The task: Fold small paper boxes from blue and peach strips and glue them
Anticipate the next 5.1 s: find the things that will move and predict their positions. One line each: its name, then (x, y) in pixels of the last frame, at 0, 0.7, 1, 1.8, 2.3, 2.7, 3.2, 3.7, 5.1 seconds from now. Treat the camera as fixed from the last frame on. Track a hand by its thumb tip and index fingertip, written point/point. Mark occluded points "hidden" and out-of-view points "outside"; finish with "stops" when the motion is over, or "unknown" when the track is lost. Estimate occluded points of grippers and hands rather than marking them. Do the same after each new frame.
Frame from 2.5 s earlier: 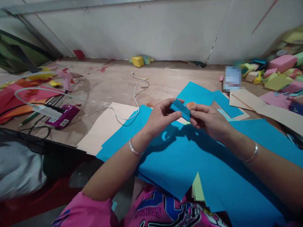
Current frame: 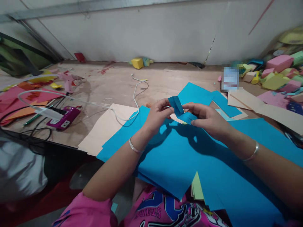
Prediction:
small blue paper strip: (180, 112) (177, 109) (178, 112) (175, 109) (183, 116) (184, 116) (185, 117) (184, 117) (186, 112)
left hand: (177, 111)/(179, 106) (179, 111)/(177, 111) (178, 111)/(177, 112) (178, 106)/(177, 105) (181, 107)/(182, 109) (186, 112)/(186, 116) (187, 116)/(188, 116) (186, 111)/(188, 114) (180, 112)/(182, 113)
right hand: (190, 123)/(180, 109) (183, 121)/(182, 117) (184, 118)/(182, 114) (181, 118)/(183, 120) (188, 114)/(185, 114) (189, 114)/(189, 114) (189, 115)/(193, 113) (189, 113)/(191, 110) (191, 111)/(190, 112)

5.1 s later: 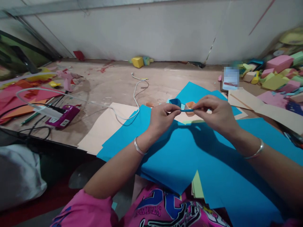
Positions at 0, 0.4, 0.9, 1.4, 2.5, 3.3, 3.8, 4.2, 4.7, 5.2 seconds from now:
left hand: (181, 111)/(183, 112) (182, 113)/(184, 114) (184, 112)/(183, 111) (184, 110)/(182, 110) (185, 116)/(186, 117) (185, 117)/(189, 117) (185, 114)/(188, 114) (187, 112)/(186, 111) (180, 118)/(185, 103) (189, 119)/(188, 114)
right hand: (192, 111)/(191, 111) (192, 113)/(189, 116) (193, 114)/(192, 120) (187, 116)/(184, 115) (191, 115)/(190, 116) (190, 113)/(190, 119) (187, 116)/(185, 116) (185, 117)/(180, 110) (187, 113)/(187, 116) (195, 109)/(196, 113)

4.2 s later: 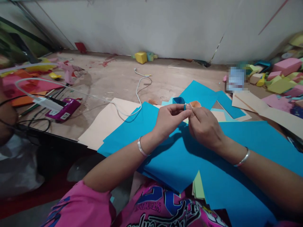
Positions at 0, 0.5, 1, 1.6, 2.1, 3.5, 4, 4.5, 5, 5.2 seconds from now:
small blue paper strip: (185, 108) (189, 115) (194, 112) (192, 111) (190, 111) (193, 114) (194, 111) stops
left hand: (192, 111)/(191, 110) (183, 117)/(189, 102) (193, 118)/(192, 113) (188, 113)/(189, 112) (187, 110)/(188, 113) (188, 115)/(189, 116) (191, 117)/(193, 114) (187, 115)/(192, 112) (189, 114)/(194, 112) (190, 115)/(195, 113)
right hand: (189, 116)/(184, 109) (192, 112)/(191, 115) (200, 109)/(201, 113) (197, 110)/(194, 109) (194, 113)/(192, 110) (197, 114)/(192, 115) (198, 111)/(194, 114) (198, 111)/(193, 112) (197, 110)/(195, 113) (197, 110)/(195, 114)

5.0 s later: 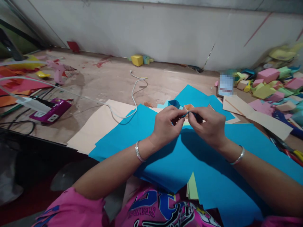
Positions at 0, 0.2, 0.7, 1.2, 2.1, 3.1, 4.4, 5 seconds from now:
right hand: (191, 113)/(189, 116) (191, 113)/(189, 117) (190, 112)/(186, 115) (192, 113)/(190, 117) (192, 113)/(189, 115) (187, 116)/(181, 115) (186, 117)/(188, 116) (187, 119)/(188, 118)

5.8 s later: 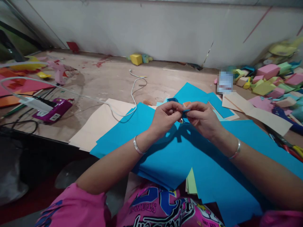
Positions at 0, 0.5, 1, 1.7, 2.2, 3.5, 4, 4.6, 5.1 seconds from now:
small blue paper strip: (185, 113) (183, 116) (182, 113) (185, 112) (182, 108) (179, 120) (180, 120) (182, 117) (184, 111)
left hand: (183, 114)/(183, 112) (180, 114)/(186, 113) (185, 116)/(182, 116) (187, 115)/(183, 113) (184, 112)/(180, 107) (177, 122)/(182, 119) (178, 125)/(182, 112) (185, 122)/(179, 118) (185, 115)/(184, 109)
right hand: (186, 115)/(188, 111) (184, 115)/(185, 109) (184, 113)/(183, 114) (188, 109)/(186, 108) (184, 111)/(186, 109) (184, 122)/(182, 122) (186, 122)/(183, 121) (186, 120)/(182, 113) (186, 110)/(185, 109)

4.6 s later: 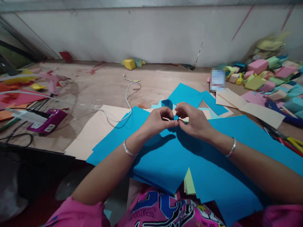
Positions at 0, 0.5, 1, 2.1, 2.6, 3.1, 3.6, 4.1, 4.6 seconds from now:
small blue paper strip: (176, 118) (176, 112) (178, 117) (176, 115) (175, 114) (177, 117) (178, 118) (177, 112) (175, 116)
left hand: (179, 123)/(173, 119) (177, 116)/(176, 111) (178, 121)/(181, 117) (176, 119)/(175, 113) (174, 117)/(176, 111) (176, 117)/(178, 110) (180, 120)/(177, 111) (178, 116)/(174, 107) (177, 118)/(176, 111)
right hand: (180, 121)/(176, 114) (178, 111)/(178, 110) (178, 119)/(181, 120) (182, 117)/(177, 119) (179, 116)/(177, 119) (178, 118)/(176, 116) (177, 119)/(178, 119) (181, 112)/(182, 111) (177, 117)/(176, 114)

